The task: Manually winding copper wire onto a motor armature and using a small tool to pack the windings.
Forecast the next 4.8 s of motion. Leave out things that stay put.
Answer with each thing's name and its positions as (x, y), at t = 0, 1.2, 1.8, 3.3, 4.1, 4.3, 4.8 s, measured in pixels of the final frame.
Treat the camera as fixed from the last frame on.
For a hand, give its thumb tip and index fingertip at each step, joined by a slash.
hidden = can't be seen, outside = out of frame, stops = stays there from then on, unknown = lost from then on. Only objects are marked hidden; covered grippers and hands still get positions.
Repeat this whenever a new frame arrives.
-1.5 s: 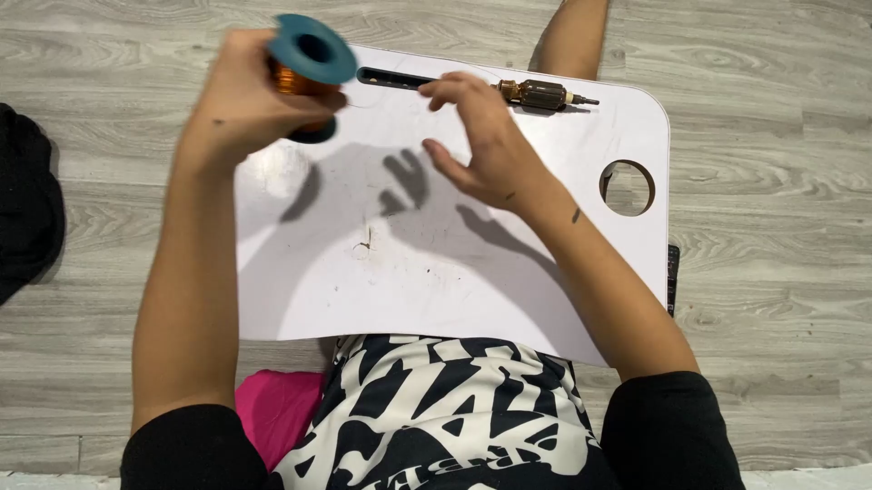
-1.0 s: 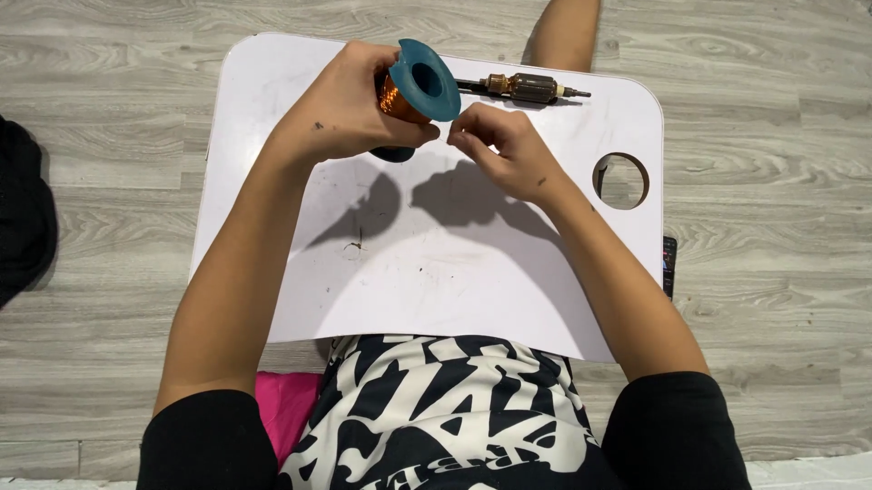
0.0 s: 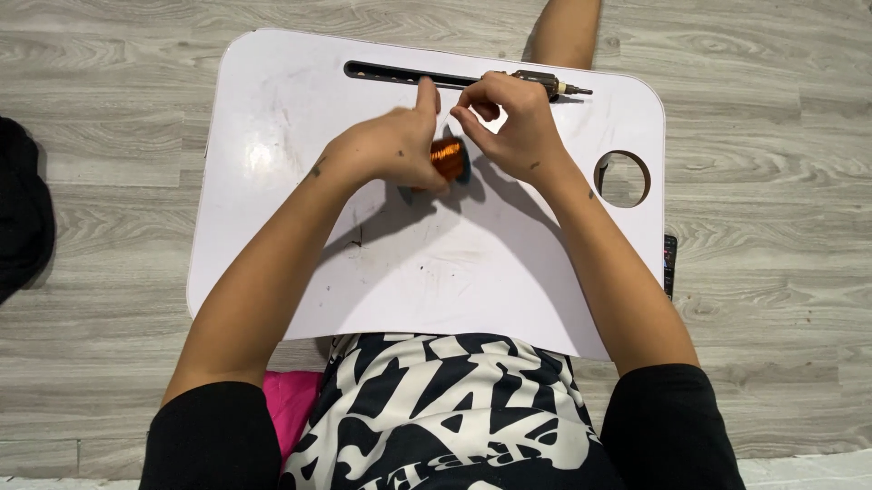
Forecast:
teal spool of copper wire: (439, 161) (401, 77) (353, 45) (308, 26) stops
motor armature: (537, 86) (531, 82) (536, 83) (568, 88) (583, 68) (587, 65) (603, 60)
left hand: (438, 192)/(430, 101) (430, 85)/(416, 70) (387, 38)/(370, 28) (340, 11)/(320, 8) (340, 15)/(312, 4) stops
right hand: (457, 112)/(466, 113) (524, 100)/(526, 59) (534, 97)/(530, 68) (557, 83)/(550, 62) (553, 66)/(580, 40) (557, 59)/(588, 35) (575, 65)/(607, 34)

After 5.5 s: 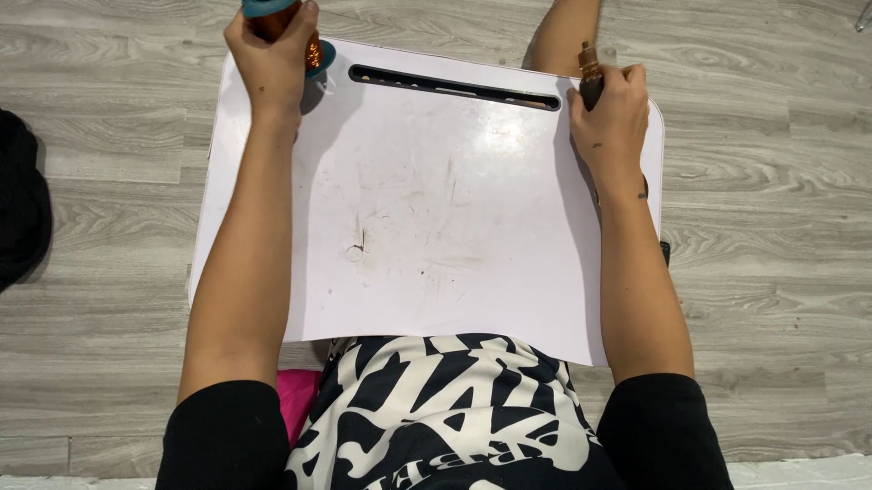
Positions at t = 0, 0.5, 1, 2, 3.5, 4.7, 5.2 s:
teal spool of copper wire: (286, 30) (291, 38) (231, 28) (178, 39) (406, 155) (412, 214) (426, 190)
motor armature: (591, 87) (578, 127) (573, 124) (545, 95) stops
left hand: (313, 6)/(295, 1) (329, 29)/outside (272, 7)/outside (198, 18)/(156, 9) (425, 185)/(426, 155) (411, 248)/(424, 168) (439, 215)/(421, 152)
right hand: (575, 93)/(596, 71) (559, 127)/(582, 140) (554, 134)/(582, 119) (542, 111)/(536, 74) (429, 178)/(438, 156) (444, 174)/(445, 169) (449, 163)/(449, 163)

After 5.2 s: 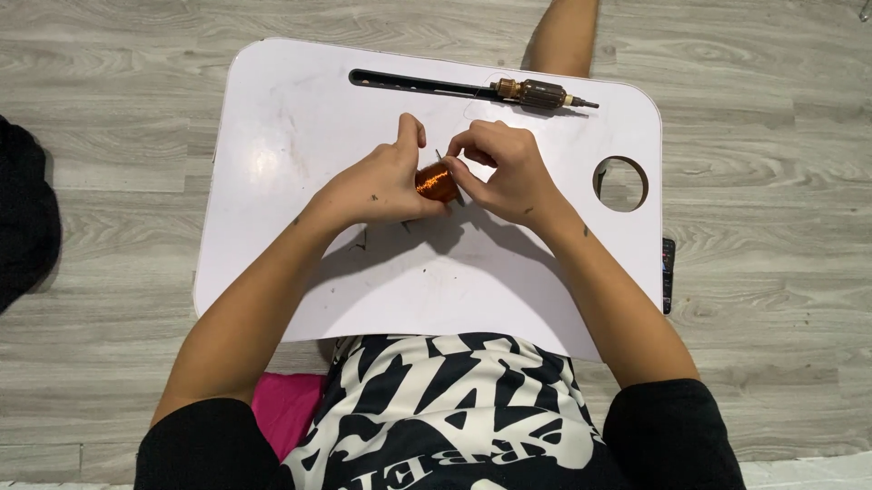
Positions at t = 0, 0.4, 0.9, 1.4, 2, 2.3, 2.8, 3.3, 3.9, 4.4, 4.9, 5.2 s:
teal spool of copper wire: (428, 185) (424, 163) (424, 159) (408, 135) (450, 199) (472, 191) (472, 109) (460, 92) (453, 90) (444, 84) (393, 49) (392, 73)
left hand: (441, 209)/(423, 147) (437, 187)/(417, 137) (439, 185)/(425, 116) (426, 167)/(412, 89) (447, 228)/(454, 158) (457, 213)/(470, 157) (461, 132)/(452, 102) (480, 112)/(465, 97) (474, 97)/(464, 84) (470, 87)/(459, 70) (426, 42)/(411, 29) (425, 75)/(411, 61)
right hand: (450, 157)/(450, 157) (452, 157)/(452, 157) (450, 144)/(450, 148) (457, 177)/(458, 171) (473, 159)/(475, 150) (489, 129)/(487, 125) (500, 126)/(494, 112) (495, 117)/(488, 104) (552, 108)/(536, 84) (540, 118)/(537, 79) (514, 120)/(546, 82) (539, 112)/(540, 83)

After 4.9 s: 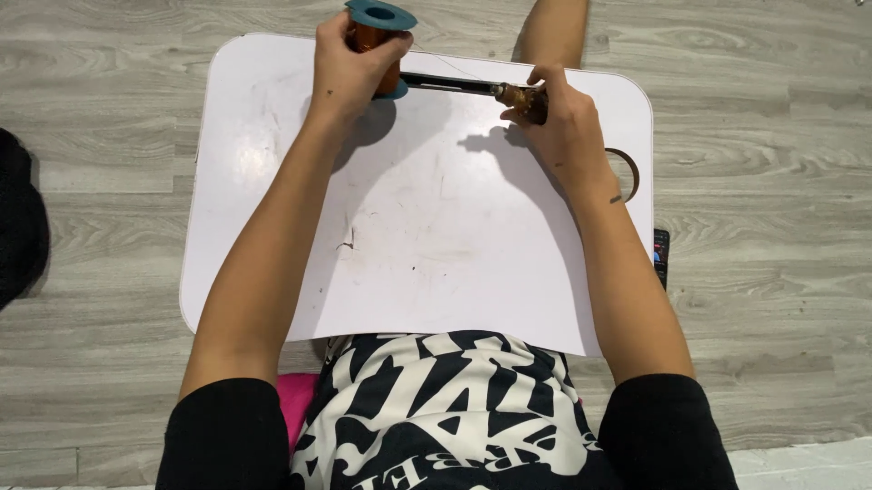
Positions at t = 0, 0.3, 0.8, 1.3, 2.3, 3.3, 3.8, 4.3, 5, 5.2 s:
teal spool of copper wire: (377, 48) (378, 72) (351, 83) (335, 64) (300, 48) (283, 41) (250, 37) (188, 33) (300, 55) (348, 73)
motor armature: (535, 103) (534, 100) (541, 113) (548, 104) (545, 112) (579, 94) (578, 88) (559, 99) (522, 90) (525, 91)
left hand: (411, 40)/(396, 27) (411, 73)/(396, 60) (384, 81)/(362, 65) (369, 52)/(349, 47) (332, 35)/(308, 28) (308, 21)/(292, 20) (263, 8)/(258, 16) (169, 2)/(169, 4) (330, 38)/(313, 23) (382, 71)/(364, 54)
right hand: (503, 117)/(534, 77) (527, 108)/(527, 79) (511, 118)/(550, 92) (525, 107)/(543, 92) (521, 114)/(536, 111) (545, 98)/(561, 90) (552, 93)/(578, 65) (548, 108)/(553, 73) (515, 110)/(515, 56) (521, 96)/(523, 44)

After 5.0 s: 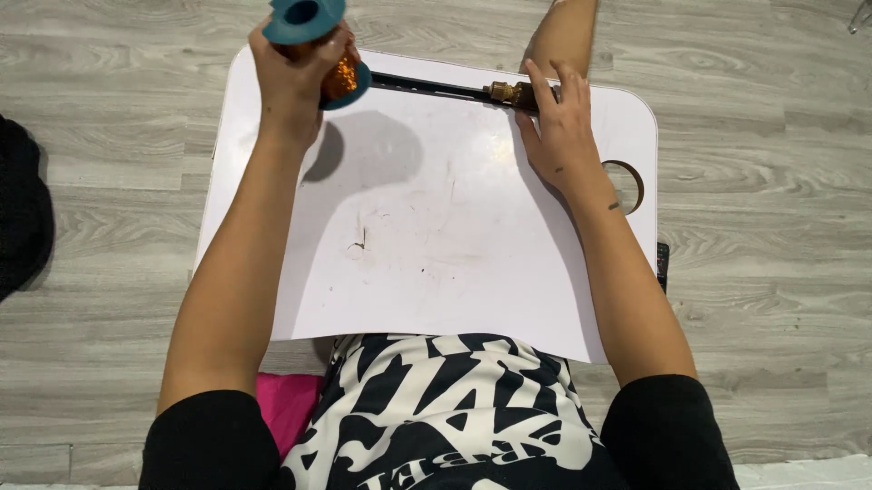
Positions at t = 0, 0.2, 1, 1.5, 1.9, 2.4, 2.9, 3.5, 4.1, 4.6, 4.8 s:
teal spool of copper wire: (319, 52) (365, 72) (436, 134) (400, 115) (333, 75) (270, 57) (270, 59) (276, 59) (272, 58) (389, 109) (409, 129)
left hand: (349, 37)/(333, 21) (399, 71)/(382, 54) (463, 153)/(453, 124) (431, 128)/(420, 107) (358, 80)/(351, 56) (283, 55)/(286, 31) (285, 51)/(285, 34) (295, 57)/(280, 31) (289, 53)/(290, 35) (417, 128)/(407, 104) (429, 153)/(424, 127)
right hand: (523, 116)/(526, 64) (531, 102)/(537, 52) (474, 147)/(483, 155) (504, 146)/(521, 139) (532, 134)/(552, 125) (585, 140)/(606, 122) (598, 187)/(623, 162) (611, 204)/(636, 179) (649, 216)/(676, 192) (515, 202)/(526, 171) (451, 180)/(467, 161)

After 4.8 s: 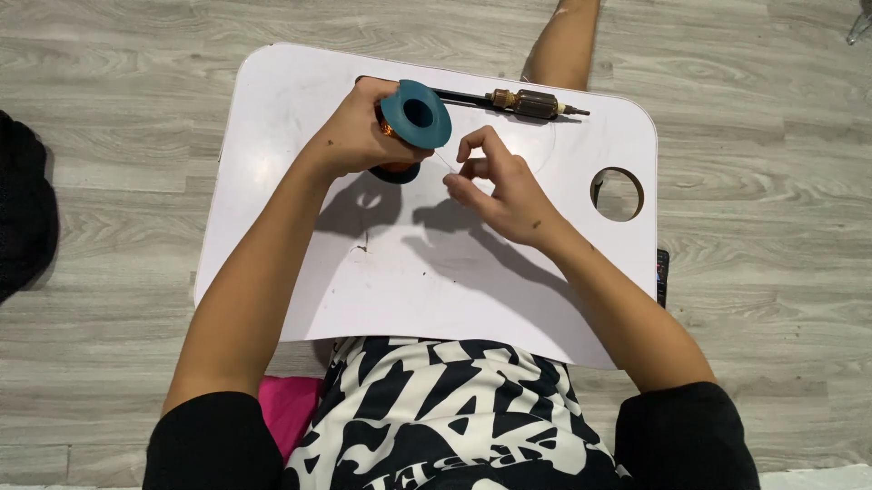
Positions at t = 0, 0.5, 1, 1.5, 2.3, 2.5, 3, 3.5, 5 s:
teal spool of copper wire: (406, 132) (444, 191) (453, 181) (428, 142) (436, 128) (428, 120) (444, 220) (456, 208) (480, 145)
left hand: (426, 155)/(422, 129) (436, 226)/(456, 143) (452, 207)/(440, 144) (432, 178)/(409, 80) (450, 149)/(418, 88) (435, 145)/(411, 73) (439, 249)/(446, 183) (456, 236)/(465, 195) (458, 157)/(471, 149)
right hand: (448, 182)/(464, 163) (472, 171)/(469, 167) (476, 151)/(467, 149) (473, 174)/(467, 173) (490, 167)/(492, 161) (489, 157)/(487, 157) (480, 172)/(473, 171) (482, 156)/(486, 162) (468, 164)/(476, 104)

